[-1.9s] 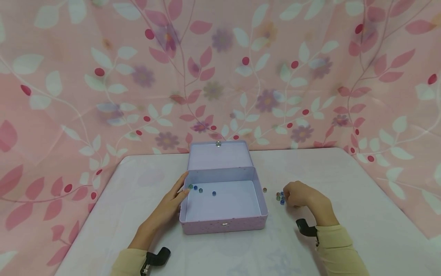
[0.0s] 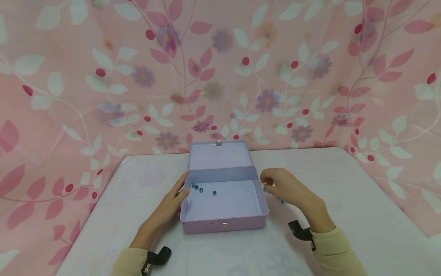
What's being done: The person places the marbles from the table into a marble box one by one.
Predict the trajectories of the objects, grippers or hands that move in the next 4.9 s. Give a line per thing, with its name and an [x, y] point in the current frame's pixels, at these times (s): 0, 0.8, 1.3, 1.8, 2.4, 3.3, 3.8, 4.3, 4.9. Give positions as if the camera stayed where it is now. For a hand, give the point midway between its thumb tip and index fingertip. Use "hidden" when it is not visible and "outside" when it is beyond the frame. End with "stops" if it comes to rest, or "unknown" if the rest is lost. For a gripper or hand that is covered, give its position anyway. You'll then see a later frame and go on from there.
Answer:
blue-green glass marble: [265, 186] [247, 190] [242, 197] [242, 199] [241, 202] [211, 190] stops
right hand: [263, 187] [245, 195] [238, 202] [243, 204] [242, 203] [250, 189] [260, 182] [273, 182] [280, 191]

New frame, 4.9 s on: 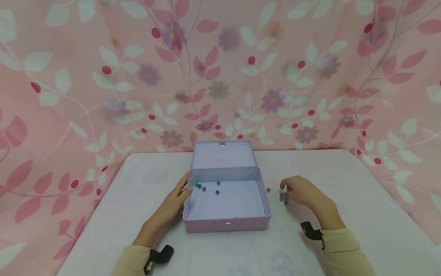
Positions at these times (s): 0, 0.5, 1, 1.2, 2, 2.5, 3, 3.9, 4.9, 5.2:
blue glass marble: [286, 194] [286, 193] [285, 192] [285, 191] [279, 180] [269, 182] [262, 185] [244, 197] [222, 189] [222, 189]
right hand: [284, 193] [284, 195] [284, 194] [283, 191] [275, 184] [266, 186] [258, 189] [241, 202] stops

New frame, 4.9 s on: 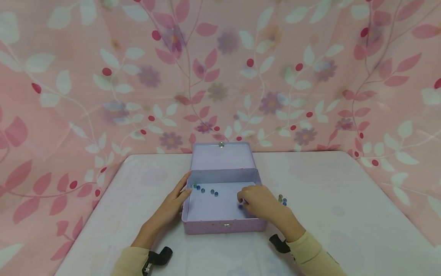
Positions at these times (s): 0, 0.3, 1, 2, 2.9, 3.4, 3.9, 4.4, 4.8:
teal-blue glass marble: [285, 200] [285, 200] [285, 200] [285, 200] [283, 200] hidden hidden hidden [278, 187]
right hand: [241, 204] [240, 203] [252, 189] [283, 194] [280, 199] [286, 201] [294, 205] [291, 201] [276, 191]

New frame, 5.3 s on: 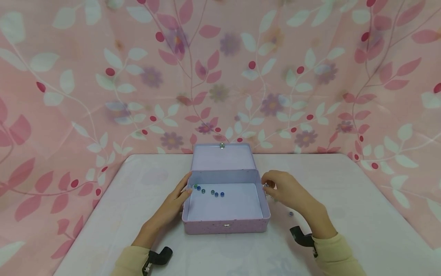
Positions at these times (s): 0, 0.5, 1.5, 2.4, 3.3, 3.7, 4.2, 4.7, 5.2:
teal-blue glass marble: [266, 186] [253, 195] hidden [208, 190] stops
right hand: [263, 189] [248, 201] [246, 212] [244, 206] [272, 192] [285, 207] [289, 212] [288, 211] [286, 207]

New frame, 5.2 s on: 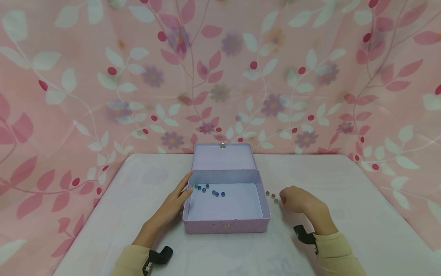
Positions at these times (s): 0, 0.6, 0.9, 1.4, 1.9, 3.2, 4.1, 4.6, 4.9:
blue glass marble: hidden hidden hidden [262, 189] [251, 198] [217, 197] stops
right hand: [287, 207] [280, 200] [274, 196] [259, 194] [247, 203] [247, 210] [246, 203] [255, 194] [262, 189]

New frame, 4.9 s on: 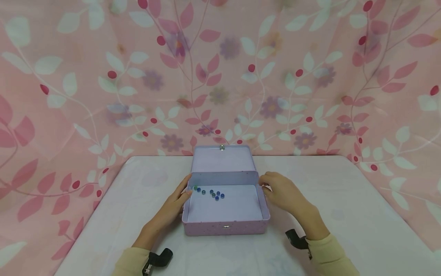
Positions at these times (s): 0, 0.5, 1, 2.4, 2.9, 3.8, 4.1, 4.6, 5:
yellow-green glass marble: hidden hidden [275, 200] [273, 192] [265, 188] [247, 203] [247, 205] [246, 208] [244, 214]
right hand: [261, 190] [272, 194] [273, 202] [272, 195] [261, 192] [244, 208] stops

